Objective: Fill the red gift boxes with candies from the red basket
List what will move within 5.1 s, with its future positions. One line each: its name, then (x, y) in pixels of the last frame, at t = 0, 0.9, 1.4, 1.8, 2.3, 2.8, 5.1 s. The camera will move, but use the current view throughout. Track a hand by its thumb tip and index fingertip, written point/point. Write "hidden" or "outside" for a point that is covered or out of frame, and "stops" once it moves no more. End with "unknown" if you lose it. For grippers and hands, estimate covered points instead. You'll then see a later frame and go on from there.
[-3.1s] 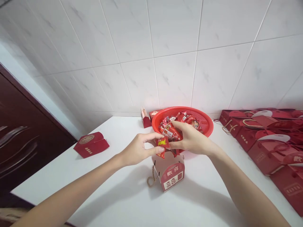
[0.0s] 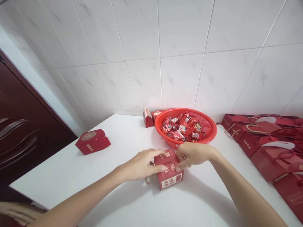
red gift box with rope handles: (169, 170) (167, 167) (166, 167) (165, 169) (165, 178) (189, 167) hidden
left hand: (166, 169)/(167, 156) (165, 166)/(164, 155) (164, 165)/(165, 154) (159, 153)/(165, 141) (157, 194)/(173, 142) (158, 159)/(165, 148) (165, 170)/(166, 176)
right hand: (176, 174)/(189, 166) (183, 167)/(183, 169) (181, 165)/(178, 161) (173, 146)/(173, 148) (165, 156)/(163, 157) (186, 136)/(191, 143) unknown

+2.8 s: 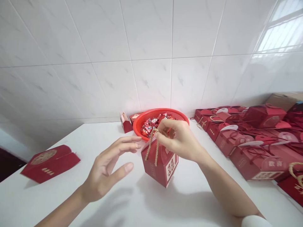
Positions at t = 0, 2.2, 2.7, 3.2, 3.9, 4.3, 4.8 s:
red gift box with round gold emblem: (50, 164) (50, 164) (50, 164) (52, 165) (100, 149) (126, 153) (135, 162)
left hand: (133, 162)/(140, 150) (146, 171)/(147, 177) (131, 155)/(136, 157) (75, 152)/(54, 153) (102, 147)/(102, 134) (118, 143)/(127, 140) (129, 148)/(131, 145)

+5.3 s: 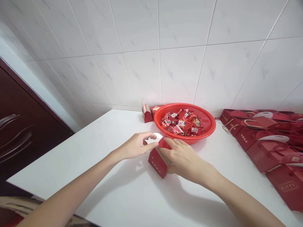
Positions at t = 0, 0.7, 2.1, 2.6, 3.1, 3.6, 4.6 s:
red gift box with round gold emblem: (160, 156) (171, 170) (185, 155) stops
bunch of red and white candy packets: hidden hidden hidden hidden (192, 103) (195, 108) (195, 109)
left hand: (159, 143)/(158, 140) (156, 175)/(163, 144) (177, 113)/(177, 111) (183, 111)/(180, 113) (190, 104)/(188, 105) (194, 112)/(193, 110) (193, 107)/(193, 103)
right hand: (169, 165)/(164, 157) (186, 167)/(187, 153) (200, 110)/(200, 109) (198, 110)/(197, 110) (196, 109)/(196, 108) (192, 110)/(193, 108) (193, 108)/(192, 108)

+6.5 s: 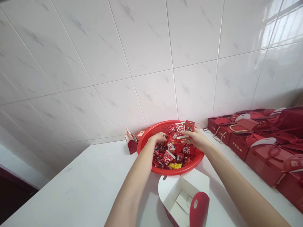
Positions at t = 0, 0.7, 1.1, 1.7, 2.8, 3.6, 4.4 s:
bunch of red and white candy packets: (184, 129) (184, 130) (188, 128) (187, 128) (192, 126) stops
left hand: (166, 142)/(168, 140) (170, 144)/(171, 143) (170, 140)/(170, 139) (168, 128)/(168, 127) (174, 125)/(174, 127) (171, 146)/(170, 139) (173, 144)/(174, 140)
right hand: (179, 132)/(180, 130) (179, 132)/(181, 131) (182, 130)/(184, 128) (182, 130)/(184, 128) (186, 126)/(189, 125) (188, 126)/(191, 125) (189, 125)/(192, 125)

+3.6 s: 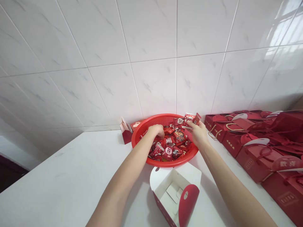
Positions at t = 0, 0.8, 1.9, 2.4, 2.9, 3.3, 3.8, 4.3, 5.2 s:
left hand: (166, 139)/(165, 133) (168, 138)/(170, 133) (168, 148)/(171, 146) (171, 128)/(169, 129) (173, 122)/(172, 119) (174, 121)/(174, 122) (177, 121)/(179, 123) (169, 155)/(173, 152) (173, 131)/(170, 134)

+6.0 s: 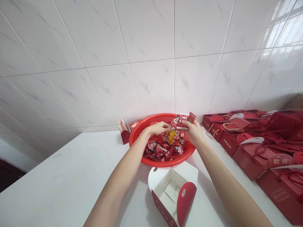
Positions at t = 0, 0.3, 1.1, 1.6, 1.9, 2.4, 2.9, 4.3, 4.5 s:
bunch of red and white candy packets: (184, 121) (184, 121) (185, 121) (186, 113) (181, 125) (173, 143) (169, 145) (156, 155) (156, 155)
left hand: (173, 131)/(167, 132) (174, 131)/(167, 132) (170, 114)/(169, 114) (175, 114)/(173, 109) (163, 134)/(160, 121) (146, 150)/(150, 139) (150, 148)/(152, 143) (144, 154)/(144, 152) (144, 153)/(145, 151)
right hand: (181, 121)/(183, 120) (181, 121)/(183, 120) (181, 121)/(183, 119) (181, 112)/(179, 111) (168, 127)/(167, 122) (162, 144)/(158, 137) (156, 148)/(151, 138) (146, 157)/(142, 148) (145, 156)/(142, 149)

